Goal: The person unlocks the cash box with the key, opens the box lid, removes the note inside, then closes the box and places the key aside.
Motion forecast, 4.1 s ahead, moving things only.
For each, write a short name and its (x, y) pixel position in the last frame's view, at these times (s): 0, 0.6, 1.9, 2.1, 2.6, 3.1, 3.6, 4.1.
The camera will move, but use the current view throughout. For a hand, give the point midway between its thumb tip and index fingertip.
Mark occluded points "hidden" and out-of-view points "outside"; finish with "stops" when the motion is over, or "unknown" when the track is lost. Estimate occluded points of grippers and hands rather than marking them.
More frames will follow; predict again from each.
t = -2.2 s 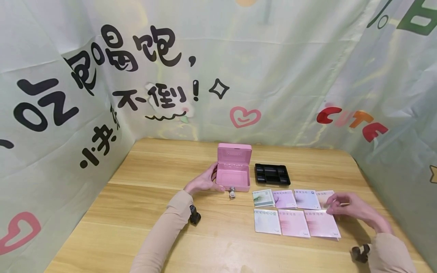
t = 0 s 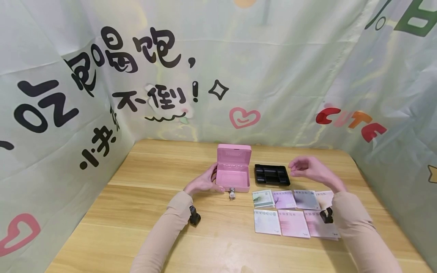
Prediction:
black plastic coin tray: (272, 175) (272, 175) (272, 175) (272, 175) (272, 175) (273, 173) (268, 174) (256, 176)
right hand: (295, 173) (284, 170) (273, 176) (273, 177) (273, 177) (273, 175) (268, 176) (256, 178)

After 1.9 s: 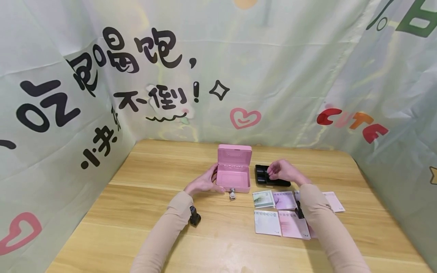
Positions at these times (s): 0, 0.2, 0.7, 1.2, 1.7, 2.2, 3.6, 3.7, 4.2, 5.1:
black plastic coin tray: (272, 176) (272, 176) (273, 175) (274, 174) (269, 175) (257, 176) (233, 176) stops
right hand: (273, 177) (273, 178) (273, 178) (274, 175) (268, 177) (257, 178) (234, 176) (234, 176) (234, 178) (234, 166)

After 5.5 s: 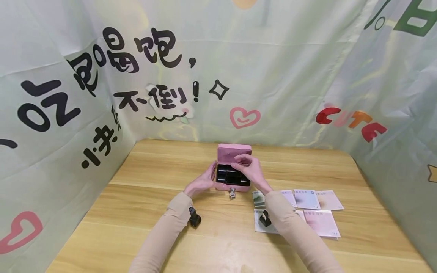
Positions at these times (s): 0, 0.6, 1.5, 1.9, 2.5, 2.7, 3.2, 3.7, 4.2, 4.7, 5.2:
pink metal cash box: (233, 176) (233, 176) (233, 176) (233, 177) (233, 177) (230, 177) (221, 178) (221, 177) (218, 174) stops
small silver keys: (232, 193) (232, 193) (232, 193) (232, 193) (232, 193) (232, 193) (232, 193) (232, 193) (221, 190) stops
left hand: (225, 173) (221, 156) (221, 161) (222, 169) (222, 175) (219, 177) (210, 179) (216, 172) stops
right hand: (237, 162) (253, 153) (255, 164) (254, 171) (252, 178) (250, 180) (241, 180) (240, 186) (230, 191) stops

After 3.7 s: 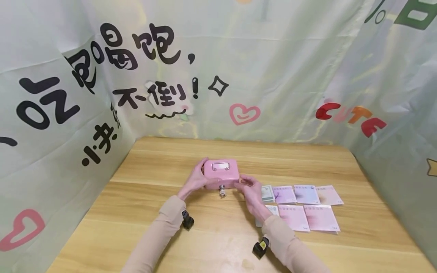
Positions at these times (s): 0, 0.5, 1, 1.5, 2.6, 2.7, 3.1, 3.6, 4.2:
small silver keys: (222, 192) (222, 185) (224, 186) (224, 186) (225, 184) (224, 184) (224, 184) (225, 184) hidden
right hand: (240, 182) (230, 187) stops

